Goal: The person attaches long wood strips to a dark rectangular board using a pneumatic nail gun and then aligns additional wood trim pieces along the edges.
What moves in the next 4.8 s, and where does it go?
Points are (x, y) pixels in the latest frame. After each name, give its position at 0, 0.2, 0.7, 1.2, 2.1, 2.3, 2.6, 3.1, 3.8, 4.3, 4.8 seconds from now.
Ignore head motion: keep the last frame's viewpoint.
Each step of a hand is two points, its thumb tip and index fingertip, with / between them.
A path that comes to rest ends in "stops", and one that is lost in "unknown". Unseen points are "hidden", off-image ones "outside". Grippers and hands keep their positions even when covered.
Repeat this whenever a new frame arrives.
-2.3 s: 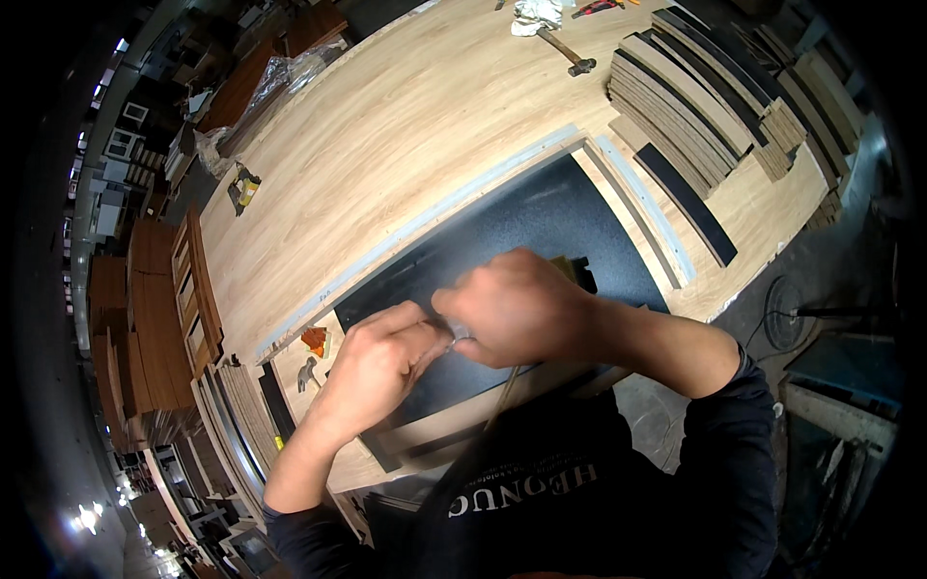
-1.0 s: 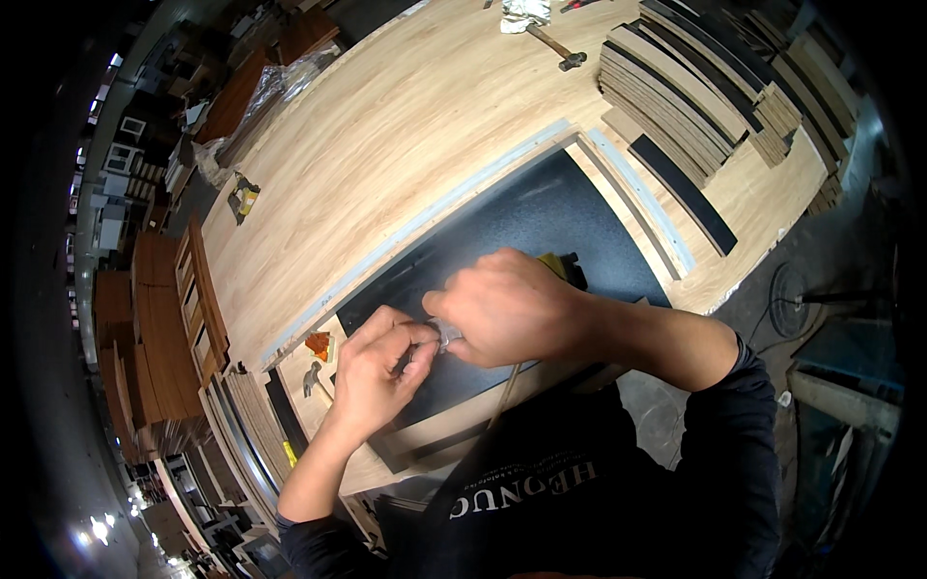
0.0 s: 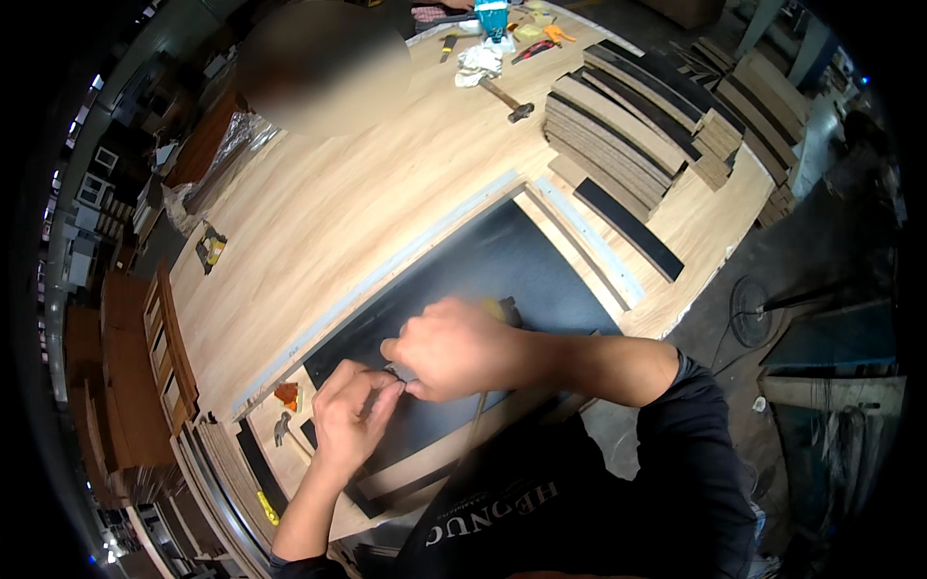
green and black T-handle hex key: hidden hidden (388, 431) (388, 431) (388, 431) (388, 431) (386, 417) (385, 402) (384, 389) (327, 393) (258, 380)
left hand: (393, 388)/(389, 381) (390, 383)/(384, 379) (379, 384)/(372, 384) (386, 376)/(375, 375) (387, 380)/(384, 379) (391, 382)/(383, 383) (386, 384)/(393, 368) (379, 372)/(381, 365) (389, 396)/(368, 374) (336, 388)/(323, 376) (266, 386)/(270, 361)
right hand: (418, 384)/(414, 356) (417, 381)/(415, 352) (415, 380)/(415, 355) (413, 377)/(413, 349) (417, 377)/(415, 348) (417, 376)/(417, 348) (419, 378)/(412, 348) (426, 374)/(418, 346) (432, 358)/(432, 328) (426, 360)/(425, 332) (422, 367)/(422, 341)

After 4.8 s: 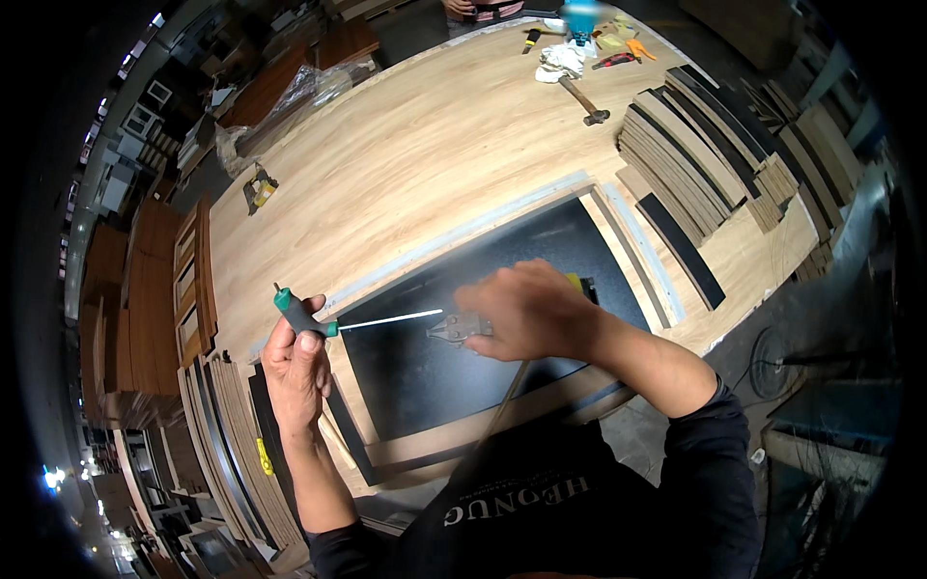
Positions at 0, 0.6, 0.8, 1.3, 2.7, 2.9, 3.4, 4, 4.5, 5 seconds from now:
green and black T-handle hex key: (309, 320) (340, 382) (353, 374) (359, 328) (408, 306) (411, 301) (425, 279) (438, 294) (417, 280) (401, 285)
left hand: (313, 329)/(318, 305) (316, 391)/(328, 353) (352, 380)/(340, 335) (362, 340)/(356, 316) (418, 319)/(407, 280) (428, 294)/(416, 269) (419, 291)/(420, 208) (433, 304)/(436, 278) (407, 307)/(392, 225) (384, 293)/(402, 271)
right hand: (478, 339)/(482, 313) (479, 333)/(491, 311) (477, 339)/(485, 315) (477, 345)/(485, 318) (468, 350)/(473, 323) (467, 352)/(474, 324) (463, 351)/(471, 323) (468, 344)/(477, 322) stops

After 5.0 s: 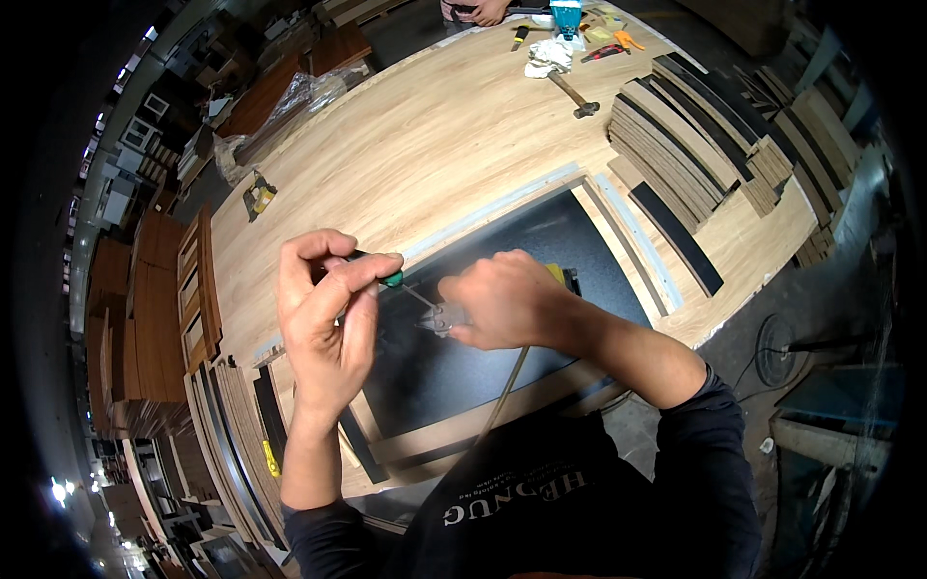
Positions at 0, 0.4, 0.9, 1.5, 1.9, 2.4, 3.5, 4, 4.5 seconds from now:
green and black T-handle hex key: (378, 271) (391, 257) (399, 283) (386, 270) (385, 259) (378, 287) (396, 303) (367, 298) (379, 271)
left hand: (371, 284)/(386, 261) (363, 287)/(375, 238) (368, 297)/(407, 262) (361, 289)/(377, 244) (392, 290)/(383, 256) (386, 309)/(397, 277) (410, 319)/(411, 302) (387, 328)/(367, 259) (353, 313)/(376, 242)

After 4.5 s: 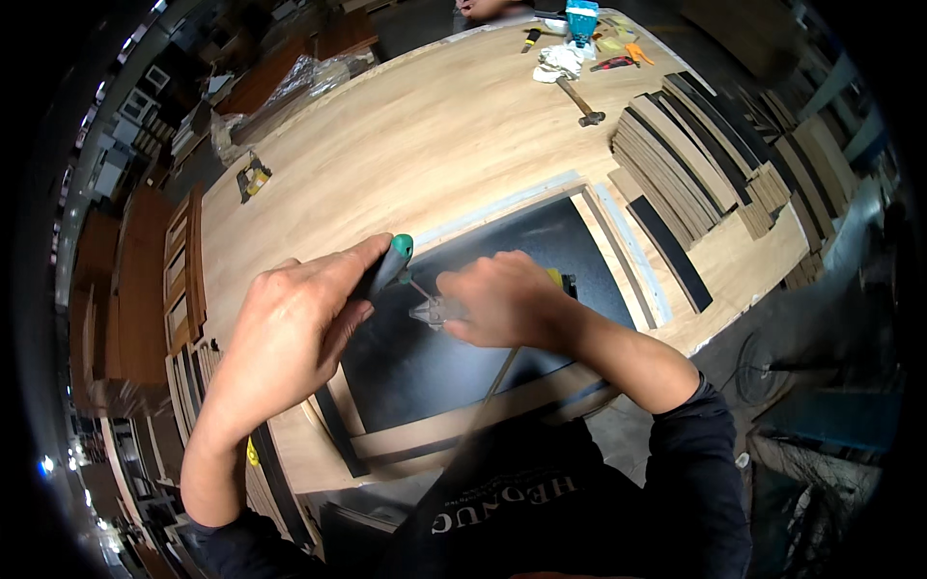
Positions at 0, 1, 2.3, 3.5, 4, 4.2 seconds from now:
green and black T-handle hex key: (387, 269) (400, 280) (397, 286) (399, 295) stops
left hand: (356, 310)/(386, 239) (430, 280)/(384, 287) (412, 295)/(388, 281) (415, 291)/(385, 300) stops
right hand: (457, 324)/(468, 301) (459, 330)/(467, 313) (450, 332)/(461, 304) (443, 350)/(462, 326) stops

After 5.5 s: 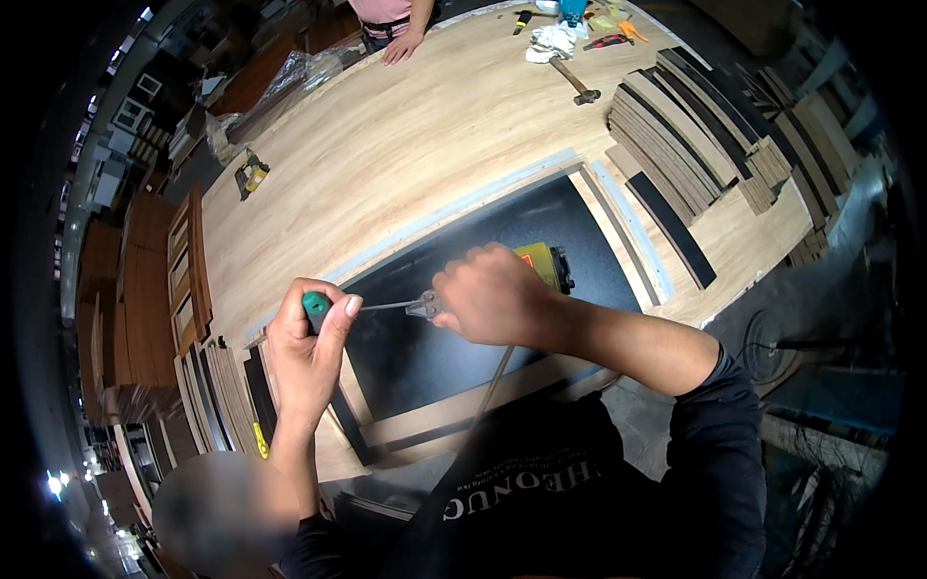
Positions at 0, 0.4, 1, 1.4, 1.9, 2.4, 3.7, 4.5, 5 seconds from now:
green and black T-handle hex key: (323, 308) (335, 306) (371, 309) (373, 306) (386, 250) (380, 300) (374, 268) (405, 243) (390, 288)
left hand: (351, 298)/(334, 309) (366, 298)/(346, 307) (408, 315)/(370, 306) (410, 273)/(382, 279) (377, 268)/(383, 213) (414, 312)/(413, 284) (391, 293)/(396, 266) (384, 277)/(398, 252) (409, 296)/(403, 261)

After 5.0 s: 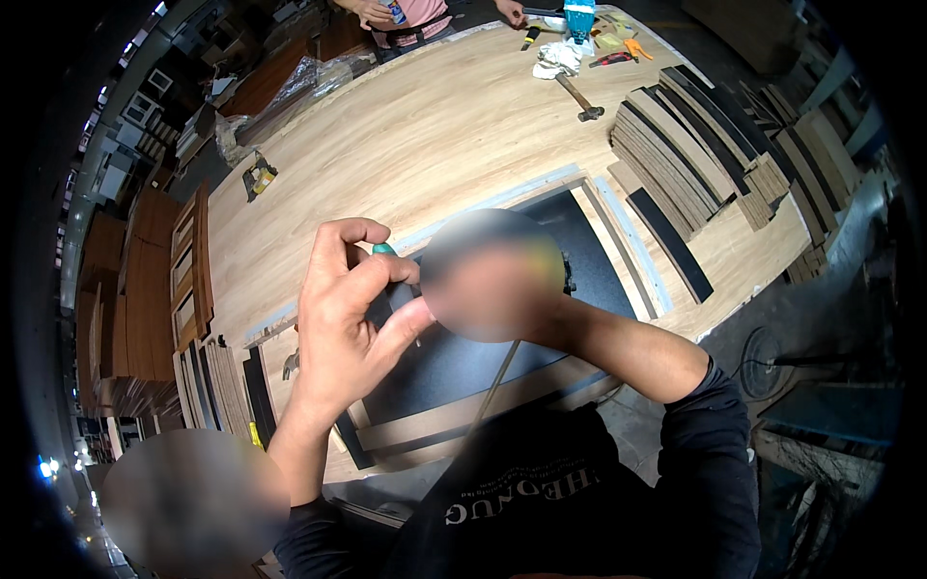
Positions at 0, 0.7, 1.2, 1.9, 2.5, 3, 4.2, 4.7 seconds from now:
yellow pneumatic nail gun: (511, 279) (502, 278) (491, 271) (495, 273) stops
green and black T-handle hex key: (398, 287) (387, 254) (397, 269) (399, 267) (402, 268) (402, 268) (396, 241) (397, 241)
left hand: (416, 294)/(413, 261) (394, 276)/(369, 199) (374, 231)/(355, 219) (397, 242)/(372, 228) (403, 251)/(382, 230) (406, 254)/(385, 232) (407, 252)/(377, 247) (406, 255)/(381, 248)
right hand: (443, 315)/(459, 294) (439, 306)/(458, 285) (424, 289)/(453, 277) (435, 296)/(461, 280) stops

